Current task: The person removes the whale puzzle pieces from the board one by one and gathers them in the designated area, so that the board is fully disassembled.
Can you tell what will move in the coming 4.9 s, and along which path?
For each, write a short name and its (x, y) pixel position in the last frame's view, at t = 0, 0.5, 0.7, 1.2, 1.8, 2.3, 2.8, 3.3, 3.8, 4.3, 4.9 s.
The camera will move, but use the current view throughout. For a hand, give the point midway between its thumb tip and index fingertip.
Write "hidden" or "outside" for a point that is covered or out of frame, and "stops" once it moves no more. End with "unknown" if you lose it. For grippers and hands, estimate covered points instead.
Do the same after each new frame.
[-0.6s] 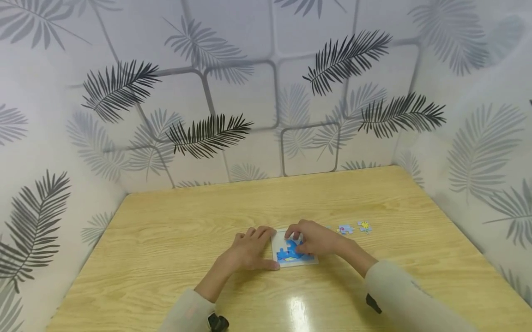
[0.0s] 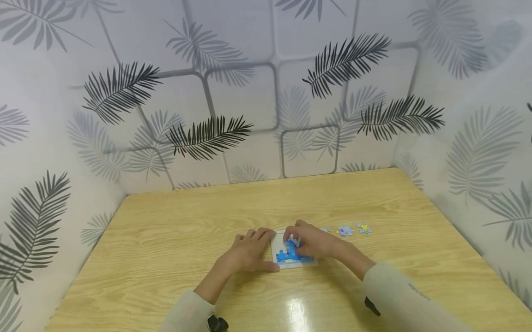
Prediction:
blue puzzle piece with whale body: (293, 245) (291, 243) (297, 241) (310, 239) (327, 237) (342, 240) (350, 245) (350, 248) stops
right hand: (290, 241) (291, 236) (297, 234) (310, 231) (326, 231) (341, 236) (347, 239) (346, 240) (346, 241) (330, 231) (312, 228)

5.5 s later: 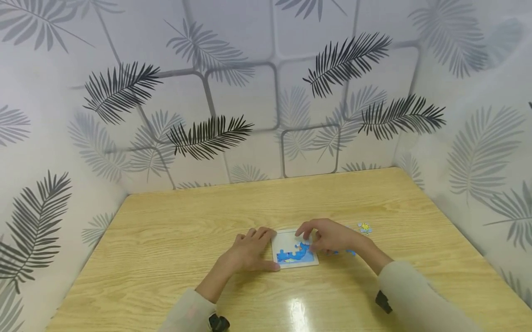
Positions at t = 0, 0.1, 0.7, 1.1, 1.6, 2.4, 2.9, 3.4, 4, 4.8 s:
light blue puzzle piece with whale tail: (303, 245) (304, 246) (304, 245) (303, 243) (307, 240) (328, 234) (344, 233) (359, 235) (371, 242) (371, 244)
right hand: (301, 237) (301, 238) (300, 241) (301, 237) (304, 235) (324, 230) (337, 228) (353, 231) (366, 237) (364, 240)

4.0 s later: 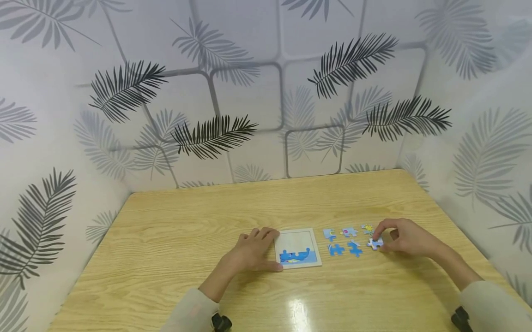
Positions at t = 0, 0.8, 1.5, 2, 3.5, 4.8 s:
right hand: (369, 239) (367, 241) (349, 227) (320, 227) (285, 251) (285, 251)

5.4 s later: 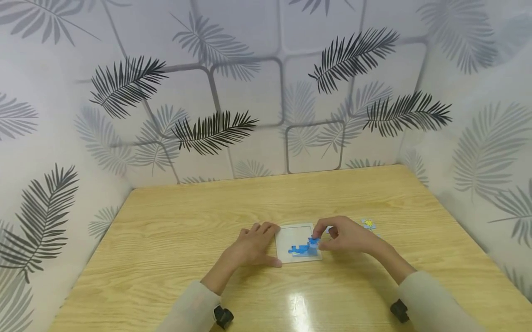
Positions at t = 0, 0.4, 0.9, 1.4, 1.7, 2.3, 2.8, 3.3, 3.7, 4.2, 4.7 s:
blue corner puzzle piece with whale chin: (313, 245) (335, 248) (341, 260) stops
blue puzzle piece with white whale belly: (298, 251) (298, 251) (298, 251) (298, 251) (298, 251) (298, 252) (299, 251) (300, 252) (308, 249) (339, 247) (357, 256)
right hand: (314, 237) (330, 244) (338, 253) (336, 254) (318, 242) (295, 246) (296, 247) (296, 249) (305, 243) (333, 243) (353, 250)

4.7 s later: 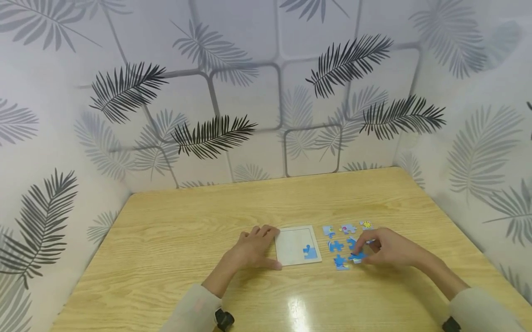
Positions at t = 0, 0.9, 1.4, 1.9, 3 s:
pale blue corner puzzle piece: (310, 253) (310, 253) (310, 253) (309, 253) (351, 247)
right hand: (352, 251) (354, 254) (319, 241) (307, 248) (346, 243)

